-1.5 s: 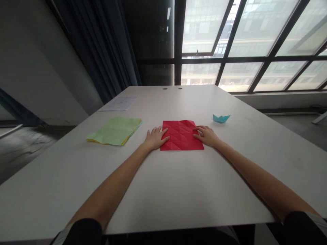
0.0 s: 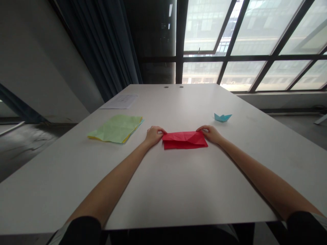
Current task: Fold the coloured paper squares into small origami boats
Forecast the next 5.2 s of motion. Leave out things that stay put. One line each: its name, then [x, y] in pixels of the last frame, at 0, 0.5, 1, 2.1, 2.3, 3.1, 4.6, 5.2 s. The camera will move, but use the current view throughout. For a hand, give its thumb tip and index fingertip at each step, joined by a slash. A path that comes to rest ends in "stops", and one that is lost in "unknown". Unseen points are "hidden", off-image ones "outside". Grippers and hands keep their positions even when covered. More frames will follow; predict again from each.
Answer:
red paper square: [184, 139] [184, 140] [183, 140] [180, 133] [183, 136] [183, 139] [186, 145] [186, 144]
left hand: [164, 134]/[167, 134] [170, 135]/[169, 135] [181, 141]/[182, 136] [177, 138]/[172, 131] [179, 136]/[174, 134] unknown
right hand: [202, 131]/[196, 132] [197, 135]/[196, 133] [187, 140]/[183, 133] [187, 143]/[184, 141] [189, 138]/[189, 138] [190, 139]/[191, 132] [188, 145]/[183, 138] [197, 139]/[188, 133]

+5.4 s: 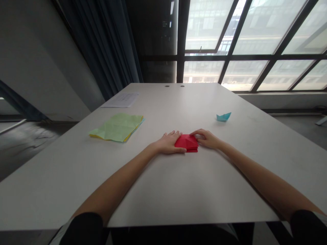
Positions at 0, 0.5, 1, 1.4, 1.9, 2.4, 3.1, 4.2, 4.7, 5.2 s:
red paper square: [187, 142] [186, 144] [187, 137] [195, 146] [190, 152] [183, 133] [185, 131] [188, 140] [187, 143] [185, 142]
left hand: [186, 151]/[184, 134] [185, 140]/[183, 129] [178, 135]/[177, 128] [170, 132]/[176, 126] [171, 143]/[173, 135] [167, 130]/[166, 127] [162, 133]/[166, 131] [174, 136]/[175, 134] [186, 145]/[183, 134] [182, 149]/[170, 130]
right hand: [198, 139]/[190, 136] [195, 135]/[192, 137] [198, 129]/[198, 132] [198, 128]/[197, 130] [197, 130]/[196, 133] [201, 134]/[199, 125] [205, 130]/[203, 130] [199, 133]/[198, 132] [189, 141]/[184, 134] [192, 146]/[192, 131]

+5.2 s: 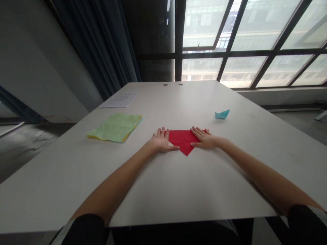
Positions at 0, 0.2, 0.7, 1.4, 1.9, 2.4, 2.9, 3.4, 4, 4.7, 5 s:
red paper square: [184, 140] [184, 140] [184, 140] [181, 134] [184, 131] [183, 130] [181, 134] [183, 131] [183, 136] [185, 140] [184, 139]
left hand: [180, 148]/[168, 129] [179, 147]/[167, 129] [177, 148]/[167, 129] [172, 141]/[167, 123] [176, 124]/[172, 125] [166, 132]/[167, 123] [165, 134]/[168, 129] [160, 132]/[165, 131] [158, 131]/[165, 131] [179, 139]/[181, 136] [183, 144]/[178, 131]
right hand: [191, 144]/[190, 129] [192, 148]/[191, 129] [194, 150]/[186, 134] [192, 136]/[189, 137] [190, 130]/[192, 130] [200, 124]/[200, 124] [201, 131]/[198, 125] [204, 129]/[202, 129] [206, 128]/[202, 129] [191, 138]/[185, 133] [187, 142]/[184, 131]

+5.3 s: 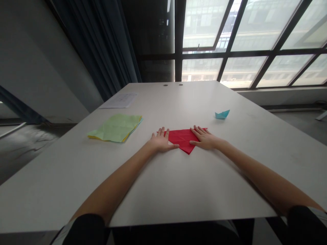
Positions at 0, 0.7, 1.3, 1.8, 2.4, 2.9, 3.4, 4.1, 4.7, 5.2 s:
red paper square: [184, 139] [184, 138] [188, 142] [183, 125] [180, 129] [182, 128] [183, 131] [182, 134] [182, 137] [183, 138]
left hand: [178, 145]/[168, 129] [177, 142]/[170, 131] [177, 134]/[170, 139] [169, 121]/[172, 125] [166, 123]/[163, 113] [166, 124]/[163, 112] [167, 123]/[170, 119] [174, 137]/[175, 133] [175, 135]/[174, 136] [176, 138]/[178, 135]
right hand: [190, 142]/[191, 128] [195, 145]/[189, 129] [197, 126]/[198, 132] [200, 123]/[206, 114] [197, 127]/[195, 123] [198, 127]/[195, 123] [197, 129]/[194, 125] [194, 135]/[192, 133] [193, 136]/[190, 136] [193, 136]/[191, 138]

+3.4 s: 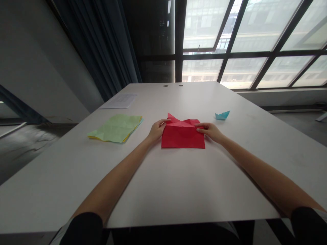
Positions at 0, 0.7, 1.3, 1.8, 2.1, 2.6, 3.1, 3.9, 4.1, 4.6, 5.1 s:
red paper square: [183, 132] [183, 135] [183, 138] [183, 139] [183, 140] [184, 139] [184, 136] [182, 128] [182, 127] [184, 128] [185, 127]
left hand: [167, 124]/[170, 120] [174, 138]/[175, 134] [175, 136]/[174, 137] [177, 139]/[178, 136] [177, 139]/[178, 138] [178, 138]/[178, 139] [177, 131]/[178, 131] [173, 124]/[173, 122] stops
right hand: [197, 130]/[194, 126] [194, 136]/[192, 134] [193, 137]/[190, 137] [193, 137]/[191, 139] [191, 139]/[190, 138] [191, 138]/[189, 139] [193, 131]/[190, 131] [197, 124]/[200, 115] [198, 124]/[196, 119] [196, 127]/[195, 121] [200, 124]/[197, 120]

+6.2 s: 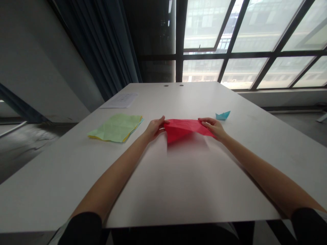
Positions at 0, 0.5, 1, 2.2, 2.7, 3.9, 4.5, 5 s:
red paper square: [184, 128] [184, 132] [183, 132] [185, 136] [188, 136] [187, 140] [185, 137] [187, 136]
left hand: [167, 120]/[169, 123] [172, 128]/[172, 123] [173, 125]/[172, 121] [177, 127]/[176, 125] [180, 130]/[180, 130] [178, 132]/[184, 134] [178, 126]/[178, 123] [180, 131]/[180, 126]
right hand: [203, 122]/[200, 120] [198, 128]/[196, 124] [196, 127]/[194, 123] [193, 128]/[192, 127] [196, 126]/[194, 127] [194, 130]/[190, 123] [195, 129]/[192, 129] [197, 128]/[194, 128]

